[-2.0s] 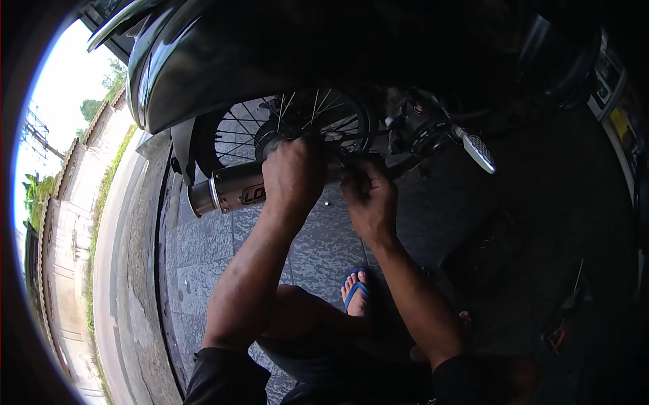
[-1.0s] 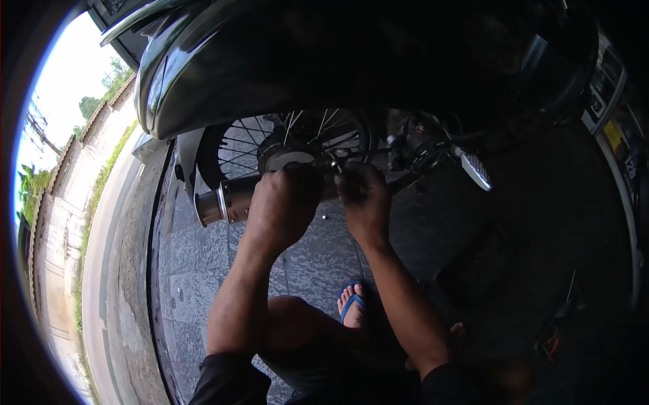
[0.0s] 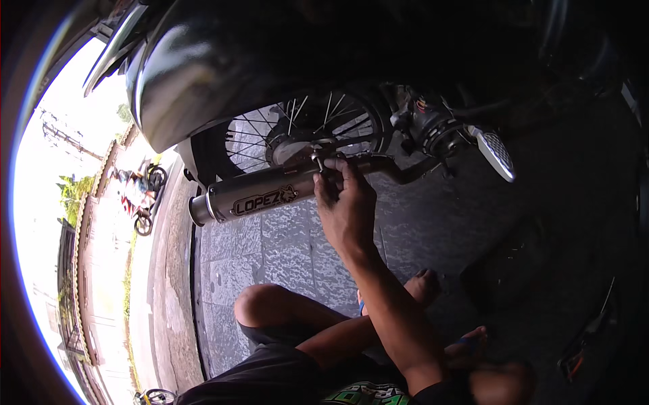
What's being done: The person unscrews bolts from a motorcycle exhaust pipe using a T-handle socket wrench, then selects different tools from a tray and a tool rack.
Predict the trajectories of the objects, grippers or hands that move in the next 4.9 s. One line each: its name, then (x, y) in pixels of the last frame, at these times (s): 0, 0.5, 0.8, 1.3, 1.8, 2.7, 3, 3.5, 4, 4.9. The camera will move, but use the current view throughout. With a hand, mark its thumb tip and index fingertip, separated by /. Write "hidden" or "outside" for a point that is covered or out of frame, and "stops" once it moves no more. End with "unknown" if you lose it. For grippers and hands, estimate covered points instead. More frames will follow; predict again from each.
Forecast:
silver exhaust mounting bolt: (318, 162) (314, 161) (311, 162) (316, 167) (314, 164) (316, 154) (320, 151) (335, 155) (332, 161) (317, 159)
left hand: (431, 283)/(428, 275) (287, 168)/(282, 159) (321, 183)/(315, 124) (310, 167)/(319, 136) (318, 151)/(323, 136) (237, 165)/(232, 153) (201, 191)/(205, 196) (209, 201)/(220, 199) (198, 209)/(212, 205) (441, 276)/(446, 271)
right hand: (317, 173)/(326, 161) (322, 174)/(329, 161) (323, 173)/(329, 162) (325, 175)/(329, 161) (317, 171)/(326, 159) (319, 162)/(327, 155) (322, 158)/(333, 151) (338, 162)/(345, 115) (333, 175)/(330, 134) (330, 158)/(332, 134)

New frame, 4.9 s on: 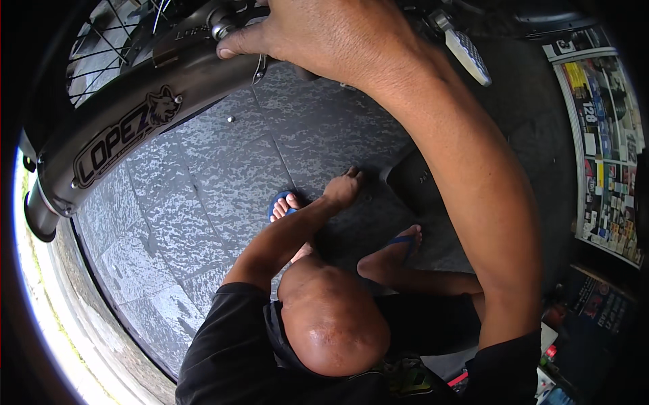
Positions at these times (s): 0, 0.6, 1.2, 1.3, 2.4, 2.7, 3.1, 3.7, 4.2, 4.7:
silver exhaust mounting bolt: (220, 32) (272, 46) (294, 46) (314, 42) (322, 60) (322, 58) (319, 60) (320, 60) (321, 62) (305, 67)
left hand: (356, 181)/(359, 175) (362, 190)/(360, 192) (373, 193)/(373, 185) (371, 191)/(369, 184) (219, 3)/(236, 2) outside outside outside outside (241, 9)/(264, 13)
right hand: (243, 30)/outside (256, 44)/(289, 16) (250, 44)/(274, 38) (253, 43)/(277, 39) (258, 51)/(285, 48) (261, 49)/(285, 48) (257, 50)/(287, 47) (260, 50)/(285, 47) (266, 35)/(275, 57) (266, 34)/(269, 58)

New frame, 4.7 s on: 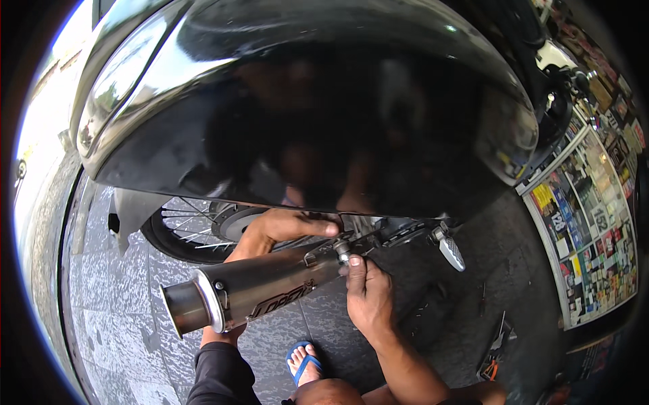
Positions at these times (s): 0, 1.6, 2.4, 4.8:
silver exhaust mounting bolt: (345, 257) (333, 249) stops
left hand: (335, 226)/(341, 227) (293, 308)/(295, 318) outside outside
right hand: (354, 256)/(346, 265) (418, 331)/(419, 326) outside outside/(531, 402)

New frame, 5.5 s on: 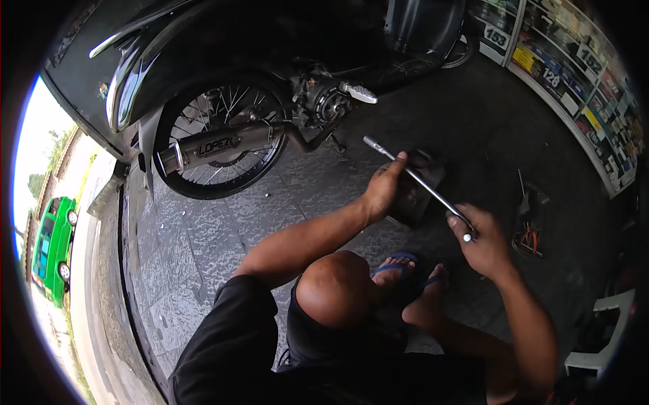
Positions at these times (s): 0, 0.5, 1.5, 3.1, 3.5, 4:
T-handle socket wrench: (422, 183) (348, 145) (340, 139) (337, 143) (340, 145) (330, 129)
left hand: (405, 150)/(423, 165) (343, 128)/(357, 140) (344, 135)/(351, 145) (327, 125)/(337, 131) (325, 126)/(336, 130) (294, 201)/(334, 170)
right hand: (453, 216)/(453, 212) (366, 165)/(369, 157) (367, 151)/(370, 150) (363, 170)/(358, 152) (366, 174)/(361, 155) (356, 176)/(362, 152)

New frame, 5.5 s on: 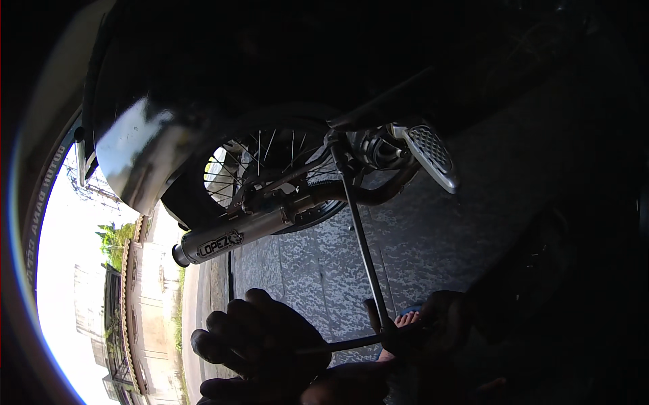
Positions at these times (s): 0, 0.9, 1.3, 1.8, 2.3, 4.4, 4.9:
T-handle socket wrench: (363, 243) (338, 248) (392, 307) (345, 332) (443, 311) hidden hidden
left hand: (231, 301)/(226, 285) (279, 384)/(304, 339) (253, 204)/(238, 181) (264, 185)/(267, 170) (323, 308)/(328, 289) (542, 340)/(542, 322) outside/(543, 400)
right hand: (392, 322)/(420, 300) (396, 287)/(411, 264) (417, 348)/(427, 337) (375, 375)/(382, 361) (461, 332)/(463, 333) unknown

